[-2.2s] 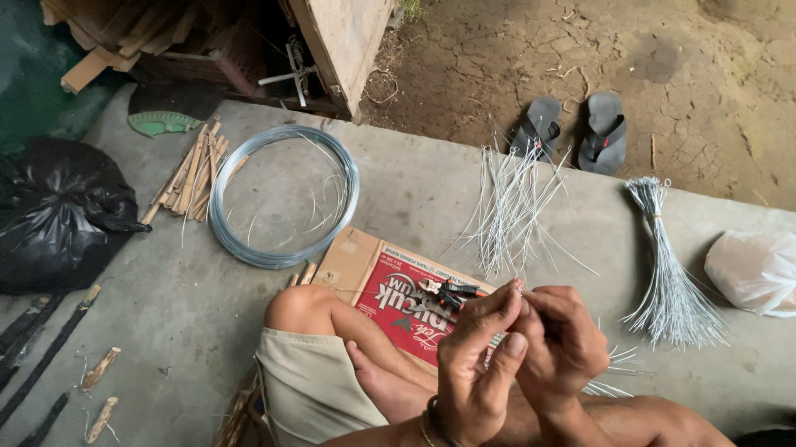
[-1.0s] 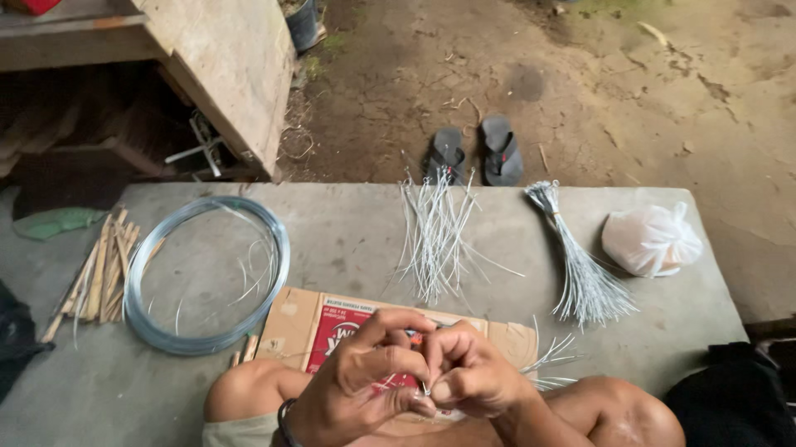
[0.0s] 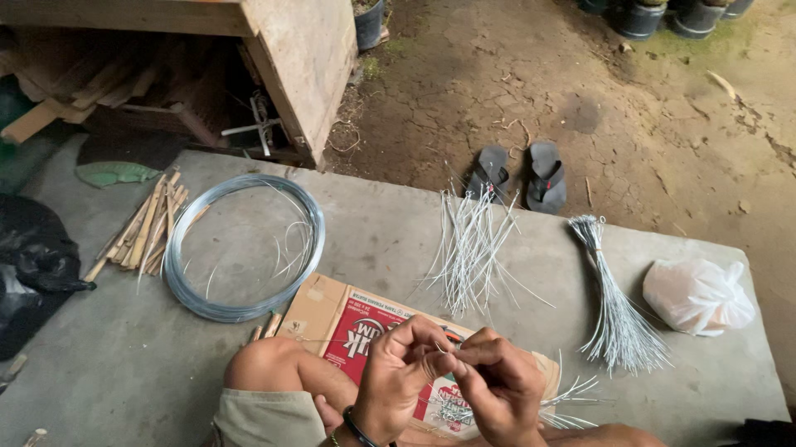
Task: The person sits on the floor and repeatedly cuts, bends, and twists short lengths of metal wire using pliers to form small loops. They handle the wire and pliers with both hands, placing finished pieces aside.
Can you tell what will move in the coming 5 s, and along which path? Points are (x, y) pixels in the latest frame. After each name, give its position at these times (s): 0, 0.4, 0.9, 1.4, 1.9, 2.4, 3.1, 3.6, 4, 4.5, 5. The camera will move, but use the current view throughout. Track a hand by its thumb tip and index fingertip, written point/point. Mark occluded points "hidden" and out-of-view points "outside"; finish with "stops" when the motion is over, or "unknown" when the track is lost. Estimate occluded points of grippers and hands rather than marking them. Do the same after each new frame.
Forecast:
thin wire length with twisted loop: (448, 353) (412, 337) (427, 349) (424, 355) (424, 364) (428, 349) (397, 333) (416, 332) (349, 283) (327, 290) (346, 280)
left hand: (446, 358)/(444, 350) (403, 337)/(405, 341) (426, 353)/(420, 347) (428, 358)/(420, 358) (424, 374)/(422, 359) (422, 348)/(418, 351) (394, 332)/(391, 340) (400, 343)/(406, 324) (338, 290)/(338, 281) (303, 309)/(298, 311) (325, 305)/(323, 308)
right hand: (454, 363)/(459, 362) (408, 352)/(413, 346) (438, 351)/(442, 359) (431, 368)/(438, 371) (435, 365)/(438, 367) (430, 359)/(437, 356) (400, 347)/(406, 345) (426, 340)/(427, 339) (430, 333)/(432, 328) (428, 367)/(432, 341) (433, 364)/(426, 342)

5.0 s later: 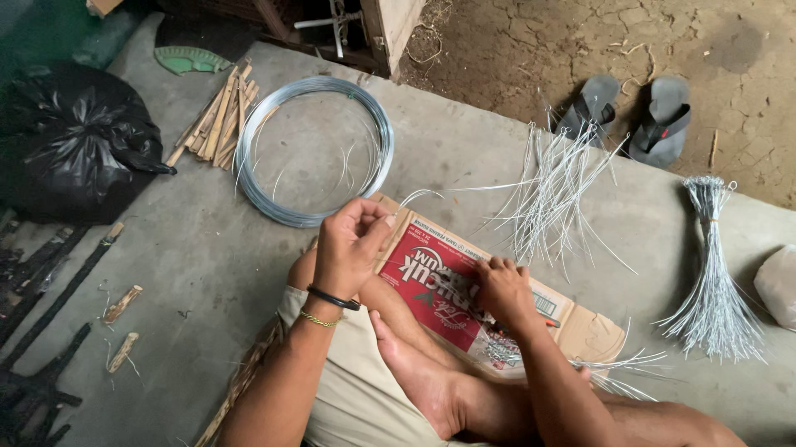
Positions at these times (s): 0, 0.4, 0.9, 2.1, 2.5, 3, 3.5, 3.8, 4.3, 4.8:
grey metal pliers: (470, 293) (464, 277) (485, 250) (472, 273) (474, 272) (478, 279) (482, 282) (485, 285) (483, 289) (484, 295)
thin wire length with twisted loop: (414, 195) (426, 198) (436, 208) (471, 242) (473, 246) (474, 249) (475, 253) (484, 260) (500, 267) (501, 286)
left hand: (389, 218)/(387, 221) (403, 219)/(402, 220) (413, 226)/(411, 226) (446, 257)/(440, 256) (452, 262)/(446, 261) (459, 269)/(452, 264) (449, 272)/(466, 297) (456, 283)/(461, 299) (462, 298)/(462, 315) (459, 305)/(453, 319)
right hand: (486, 292)/(483, 269) (482, 285)/(487, 276) (499, 278)/(497, 269) (449, 289)/(448, 281) (454, 290)/(456, 272) (458, 291)/(461, 278) (465, 296)/(463, 275) (473, 291)/(470, 276) (467, 296)/(460, 265) (460, 299)/(466, 273)

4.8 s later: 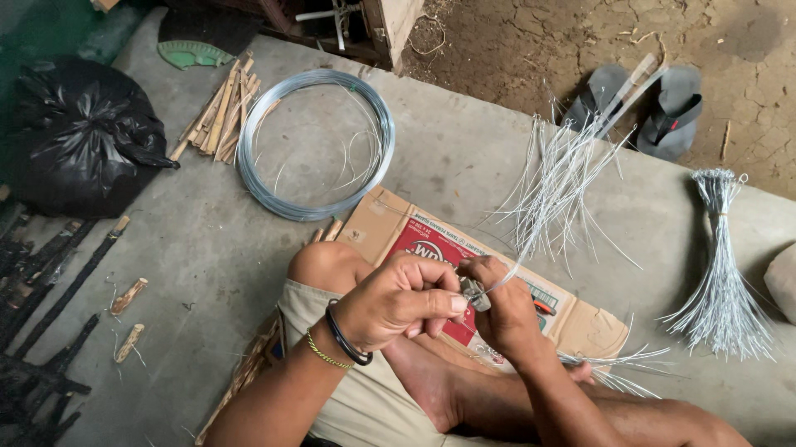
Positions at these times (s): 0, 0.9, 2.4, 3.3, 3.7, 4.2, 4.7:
grey metal pliers: (475, 293) (477, 291) (469, 277) (465, 273) (463, 272) (468, 277) (469, 280)
thin wire length with twisted loop: (502, 279) (490, 257) (474, 236) (471, 245) (471, 235) (473, 251) (475, 248)
left hand: (458, 299)/(452, 313) (457, 281)/(456, 296) (449, 265)/(442, 272) (447, 259)/(446, 270) (447, 259)/(443, 261) (439, 268)/(453, 291) (452, 277)/(452, 287)
right hand: (462, 292)/(467, 265) (455, 297)/(456, 291) (463, 294)/(468, 288) (452, 284)/(452, 274) (458, 286)/(459, 273) (474, 287)/(470, 269) (471, 291)/(469, 272)

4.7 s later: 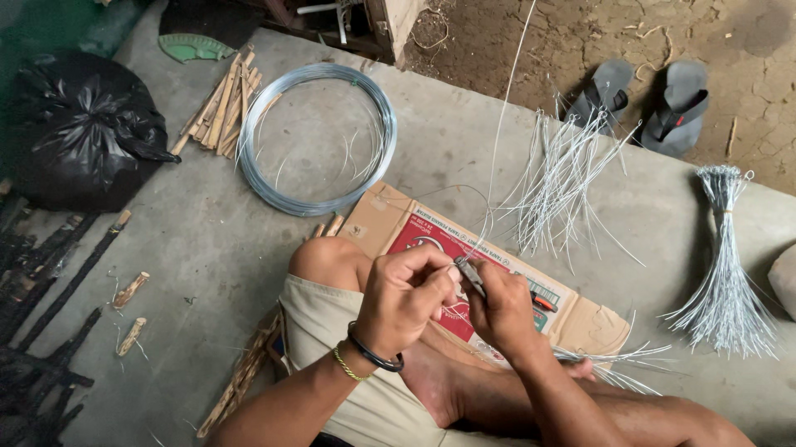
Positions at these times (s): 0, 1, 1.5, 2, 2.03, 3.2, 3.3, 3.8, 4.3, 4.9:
grey metal pliers: (471, 276) (457, 278) (453, 275) (446, 267) (444, 263) (457, 288) (448, 285) stops
thin wire length with twisted loop: (478, 243) (470, 244) (458, 244) (462, 228) (460, 226) (461, 261) (466, 261) (476, 259) (397, 212) (348, 224)
left hand: (454, 273)/(453, 283) (431, 264)/(439, 280) (434, 263)/(427, 267) (426, 245)/(422, 244) (423, 242)/(420, 240) (455, 247)/(451, 253) (457, 243)/(457, 250) (479, 268)/(474, 261) (363, 178)/(358, 181) (252, 167)/(253, 184)
right hand: (473, 286)/(471, 267) (463, 284)/(461, 271) (451, 287)/(461, 290) (436, 280)/(443, 285) (435, 281)/(442, 283) (476, 288)/(475, 280) (478, 285)/(476, 281) (486, 284)/(479, 284) (463, 276)/(456, 266) (491, 293)/(484, 295)

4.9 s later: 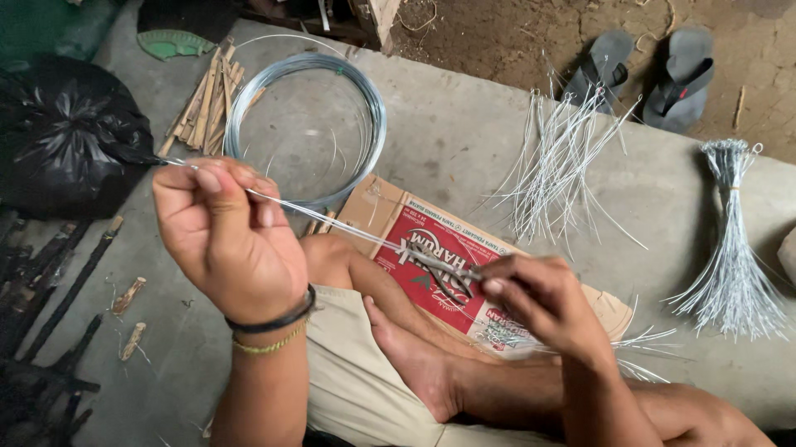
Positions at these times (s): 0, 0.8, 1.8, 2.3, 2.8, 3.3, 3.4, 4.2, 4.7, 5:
orange and black wire cutters: (523, 290) (523, 290) (529, 305) (564, 331) (468, 323) (427, 312) (428, 313) (438, 321) (443, 328) (450, 317)
thin wire length with twisted loop: (330, 221) (291, 323) (401, 284) (402, 289) (397, 285) (404, 299) (404, 300) (410, 312) stops
left hand: (213, 169)/(217, 187) (208, 309)/(181, 310) (390, 296)/(399, 287) (393, 299)/(401, 294) (381, 294)/(394, 290) (392, 310)/(400, 306) (393, 311)/(401, 307) (403, 319)/(411, 312) stops
right hand: (488, 281)/(480, 283) (406, 314)/(407, 308) (528, 327)/(545, 283) (581, 351)/(591, 345) (464, 355)/(461, 327) (423, 338)/(422, 305) (425, 339)/(424, 304) (432, 346)/(437, 317) (429, 348)/(438, 329) (439, 333)/(446, 314)

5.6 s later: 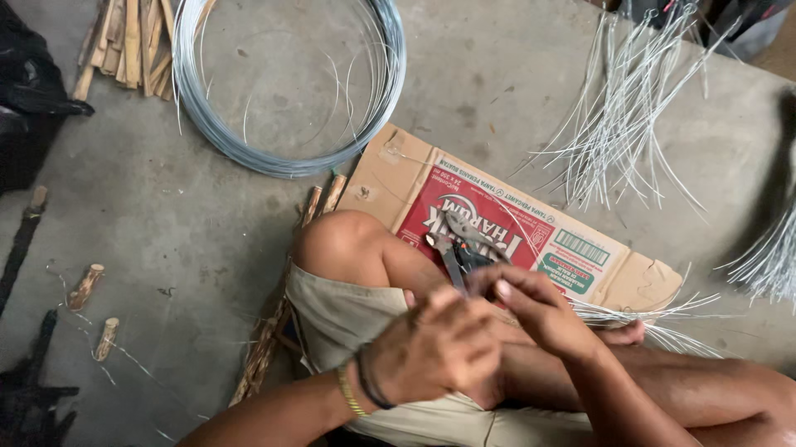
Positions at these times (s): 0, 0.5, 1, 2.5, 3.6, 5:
thin plain wire length: hidden hidden hidden (490, 56) (556, 168) (691, 259)
left hand: (479, 363)/(486, 346) (430, 192)/(434, 185) (389, 90)/(365, 71) (404, 111)/(398, 126) (319, 127)/(295, 78) (662, 228)/(687, 194)
right hand: (495, 282)/(472, 284) (604, 206)/(594, 194) (552, 185)/(568, 158) outside outside/(793, 235) (702, 277)/(734, 278)

